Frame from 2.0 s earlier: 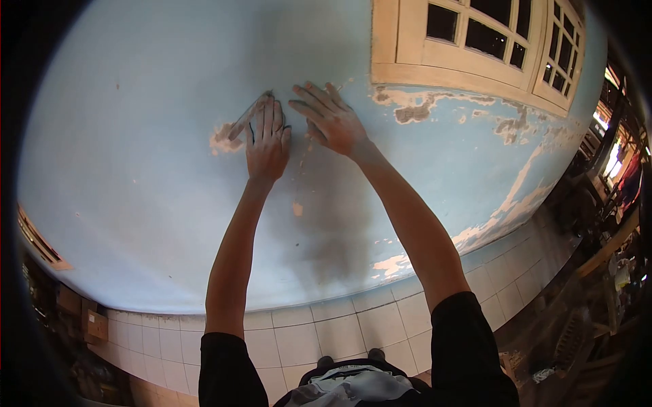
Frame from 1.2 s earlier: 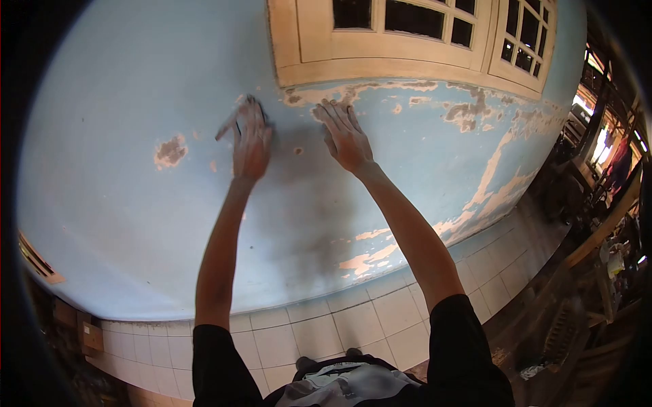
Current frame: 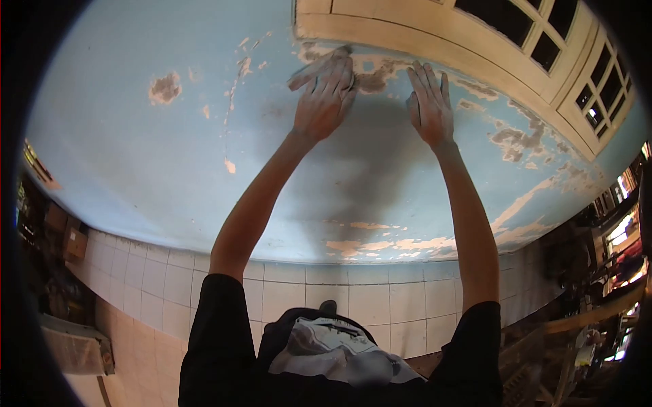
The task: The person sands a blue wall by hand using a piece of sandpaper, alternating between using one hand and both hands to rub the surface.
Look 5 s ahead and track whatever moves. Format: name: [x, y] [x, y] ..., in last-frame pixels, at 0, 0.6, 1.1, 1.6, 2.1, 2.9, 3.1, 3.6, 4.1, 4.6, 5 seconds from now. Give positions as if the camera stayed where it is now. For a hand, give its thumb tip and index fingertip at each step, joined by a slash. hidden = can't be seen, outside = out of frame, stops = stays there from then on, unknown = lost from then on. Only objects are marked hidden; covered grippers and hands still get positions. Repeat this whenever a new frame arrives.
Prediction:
folded sheet of sandpaper: [322, 71] [231, 61] [156, 65] [145, 74] [136, 82] [119, 86] [117, 85] hidden hidden hidden hidden
left hand: [354, 92]/[348, 62] [261, 77]/[258, 45] [172, 51]/[159, 37] [170, 53]/[160, 31] [163, 77]/[153, 65] [137, 71]/[133, 52] [132, 70]/[130, 49] [134, 58]/[126, 37] unknown
right hand: [415, 95]/[411, 68] [327, 86]/[307, 59] [329, 83]/[308, 58] [283, 69]/[261, 45] [251, 67]/[225, 40] [254, 64]/[229, 42] [255, 61]/[231, 42] [237, 52]/[213, 37] unknown

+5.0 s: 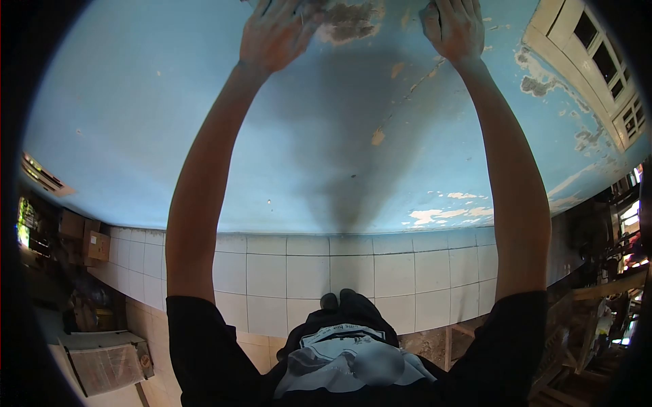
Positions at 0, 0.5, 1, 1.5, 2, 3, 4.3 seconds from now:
folded sheet of sandpaper: hidden outside outside outside outside outside [341, 2]
left hand: [320, 7]/outside outside outside outside [346, 14]/outside outside [378, 26]/outside

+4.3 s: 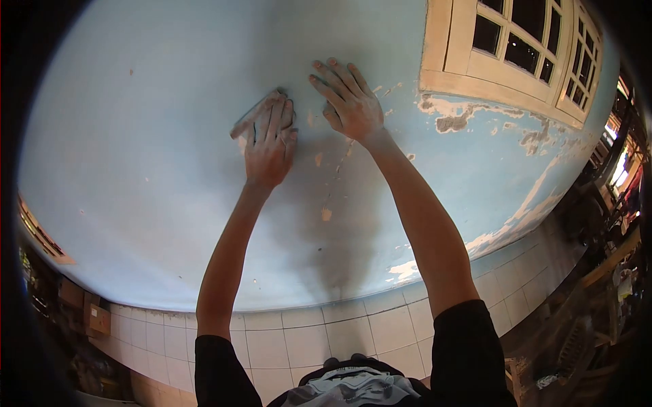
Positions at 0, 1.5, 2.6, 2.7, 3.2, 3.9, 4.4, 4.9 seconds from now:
folded sheet of sandpaper: [261, 118] [281, 118] [302, 116] [301, 118] [305, 121] [302, 131] [298, 142] [295, 137]
left hand: [291, 130]/[286, 100] [303, 144]/[306, 120] unknown
right hand: [327, 104]/[311, 77] [352, 123]/[341, 98] [311, 130]/[291, 118] [312, 129]/[293, 116] [310, 140]/[292, 128] [312, 140]/[296, 128] [315, 143]/[295, 133] [313, 142]/[292, 128]

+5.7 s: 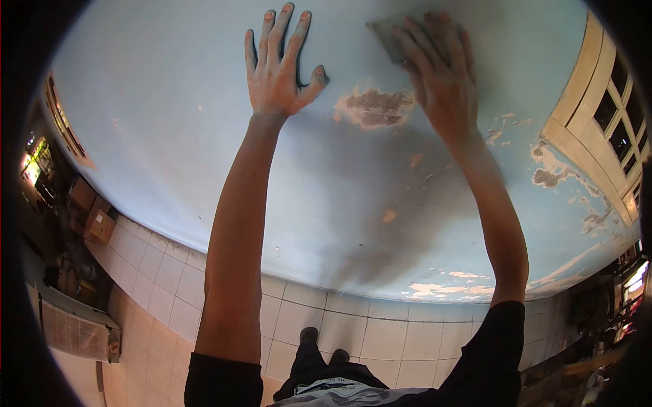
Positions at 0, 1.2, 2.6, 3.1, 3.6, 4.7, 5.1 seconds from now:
folded sheet of sandpaper: [405, 38] [372, 103] [378, 105] [412, 101] [383, 155] [368, 111] [369, 37]
left hand: [311, 67]/[304, 12] [313, 65]/[311, 17] [271, 76]/[280, 34] stops
right hand: [402, 71]/[388, 38] [373, 120]/[356, 101] [361, 124]/[360, 108] [384, 108]/[424, 65] [368, 153]/[388, 128] [341, 114]/[370, 88] [334, 56]/[374, 22]

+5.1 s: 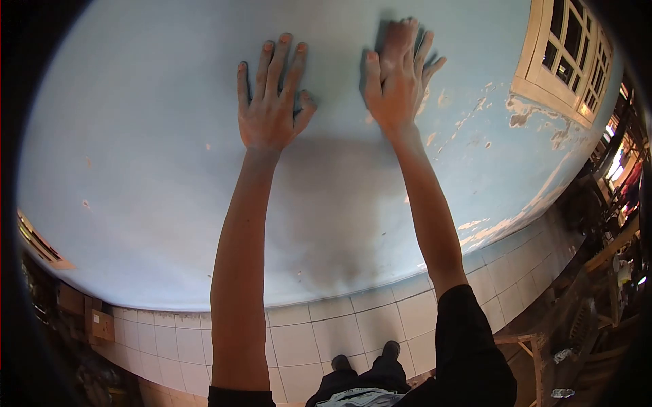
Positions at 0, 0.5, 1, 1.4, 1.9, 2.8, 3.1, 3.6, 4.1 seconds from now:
folded sheet of sandpaper: [395, 44] [377, 115] [372, 122] [366, 133] [375, 117] [392, 93] [364, 130] [377, 102] [382, 81]
right hand: [362, 63]/[397, 31] [353, 126]/[379, 95] [351, 129]/[381, 97] [345, 136]/[377, 103] [353, 128]/[373, 97] [357, 113]/[389, 79] [345, 133]/[378, 95] [350, 120]/[382, 84] [354, 101]/[389, 62]

